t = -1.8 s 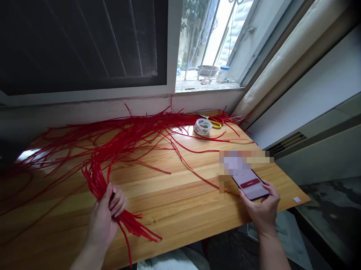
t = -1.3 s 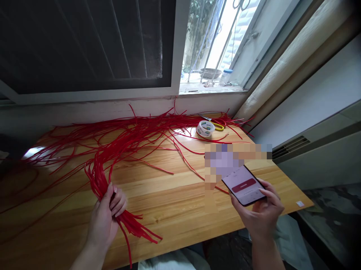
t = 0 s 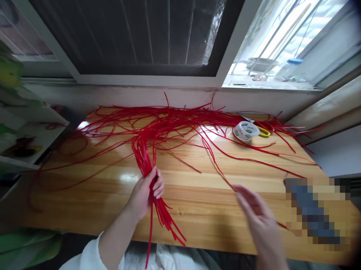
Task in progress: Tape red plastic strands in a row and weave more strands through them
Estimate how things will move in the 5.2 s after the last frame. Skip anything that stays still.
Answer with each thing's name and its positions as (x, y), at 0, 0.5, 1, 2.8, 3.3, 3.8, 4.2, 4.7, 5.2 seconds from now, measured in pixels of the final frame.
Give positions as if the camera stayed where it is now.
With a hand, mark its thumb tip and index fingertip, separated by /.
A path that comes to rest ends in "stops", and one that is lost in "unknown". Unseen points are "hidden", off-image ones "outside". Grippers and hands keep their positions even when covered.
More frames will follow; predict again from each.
bundle of red plastic strands: (146, 165) (147, 172) (130, 163) (145, 157) (127, 152) (133, 164) (122, 160) (131, 166) (129, 167)
left hand: (158, 169)/(159, 178) (158, 177)/(158, 186) (142, 166)/(142, 174) (159, 164)/(157, 175) (134, 155)/(140, 157) (141, 177)/(152, 166) (132, 166)/(142, 169) (145, 171)/(145, 180) (148, 173)/(146, 173)
right hand: (240, 201)/(241, 191) (158, 216)/(160, 222) (161, 237)/(167, 233) unknown

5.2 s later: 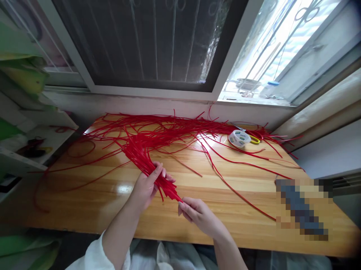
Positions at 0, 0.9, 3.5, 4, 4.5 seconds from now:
bundle of red plastic strands: (144, 163) (144, 167) (162, 161) (183, 147) (195, 146)
right hand: (179, 203)/(180, 217) (195, 201)/(201, 222) (149, 181)/(158, 181) (175, 153)/(177, 163) (190, 149)/(190, 161)

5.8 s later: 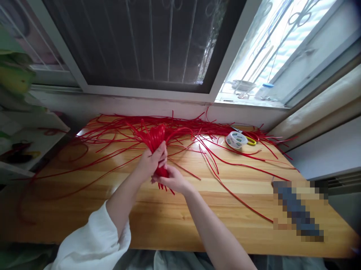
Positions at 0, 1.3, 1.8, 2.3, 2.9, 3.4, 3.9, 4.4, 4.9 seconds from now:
bundle of red plastic strands: (156, 143) (156, 155) (151, 150) (151, 151) (175, 190) (176, 191) (159, 172) (163, 174) (162, 176)
left hand: (167, 145)/(162, 159) (172, 164)/(165, 169) (162, 154)/(160, 165) (162, 154)/(157, 169) (179, 218)/(167, 228) unknown

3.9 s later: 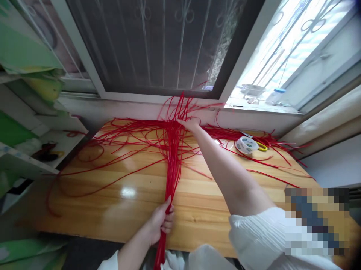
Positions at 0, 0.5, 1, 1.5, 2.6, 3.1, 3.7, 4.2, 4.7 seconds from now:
bundle of red plastic strands: (172, 174) (181, 180) (180, 185) (182, 185) (186, 176) (191, 177) (189, 176) (186, 175) (188, 177)
left hand: (172, 194)/(170, 211) (175, 194)/(174, 210) (175, 195)/(177, 210) (182, 205)/(180, 209) (184, 194)/(180, 193) (177, 187)/(177, 192) (182, 191)/(181, 190) (184, 190)/(182, 185) (182, 191)/(181, 189)
right hand: (178, 117)/(183, 116) (190, 190)/(189, 197) (191, 187)/(189, 195) (190, 188)/(189, 195) (174, 179)/(175, 177) (177, 181)/(178, 176) (176, 176)/(175, 175) (177, 168)/(173, 174) (180, 182)/(177, 180)

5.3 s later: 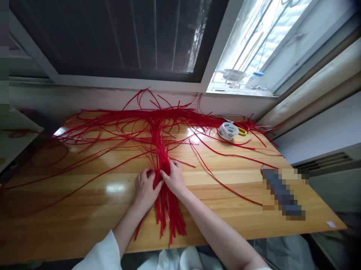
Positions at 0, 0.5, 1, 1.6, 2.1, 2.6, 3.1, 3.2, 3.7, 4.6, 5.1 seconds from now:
roll of clear tape: (228, 131) (228, 131) (228, 131) (227, 130) (225, 127) (172, 186) (169, 198) (168, 198) (162, 201) (195, 202) (210, 234)
single red plastic strand: hidden (140, 201) (140, 201) (140, 201) (140, 201) (140, 201) (140, 201) (140, 201) (140, 201) (140, 201) (141, 213)
left hand: (160, 181)/(157, 175) (150, 181)/(151, 177) (137, 157)/(140, 151) (138, 168)/(139, 166) (144, 166)/(141, 153) (166, 201)/(157, 180) (164, 209)/(165, 211) (162, 208)/(167, 209) (150, 197)/(155, 197) (144, 192)/(139, 184) (146, 202)/(143, 208)
right hand: (162, 170)/(163, 163) (163, 167)/(165, 163) (180, 146)/(177, 146) (226, 133)/(229, 127) (220, 128)/(223, 127) (181, 172)/(178, 170) (177, 182)/(175, 183) (178, 183)/(177, 184) (156, 219)/(169, 177) (190, 193)/(186, 194) (200, 235)/(193, 232)

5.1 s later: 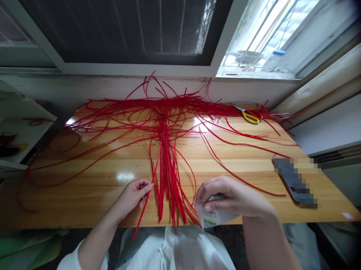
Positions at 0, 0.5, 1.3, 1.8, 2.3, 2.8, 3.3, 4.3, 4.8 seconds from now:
roll of clear tape: (215, 212) (217, 190) (218, 169) (222, 167) stops
single red plastic strand: (149, 195) (155, 184) (154, 183) (155, 183) (154, 185) (153, 186) (152, 186) (143, 187) (147, 187)
left hand: (154, 184)/(151, 190) (158, 178)/(153, 179) (153, 178)/(148, 176) (158, 182)/(155, 179) (144, 164)/(144, 165) (154, 171)/(153, 171) (151, 174)/(154, 172) (138, 169)/(137, 170) (141, 169)/(142, 163)
right hand: (206, 213)/(199, 211) (204, 185)/(202, 189) (210, 166)/(209, 162) (190, 176)/(187, 169) (159, 169)/(162, 167) (155, 172)/(154, 169) (150, 169)/(155, 167) (139, 170)/(145, 173) (144, 173)/(142, 168)

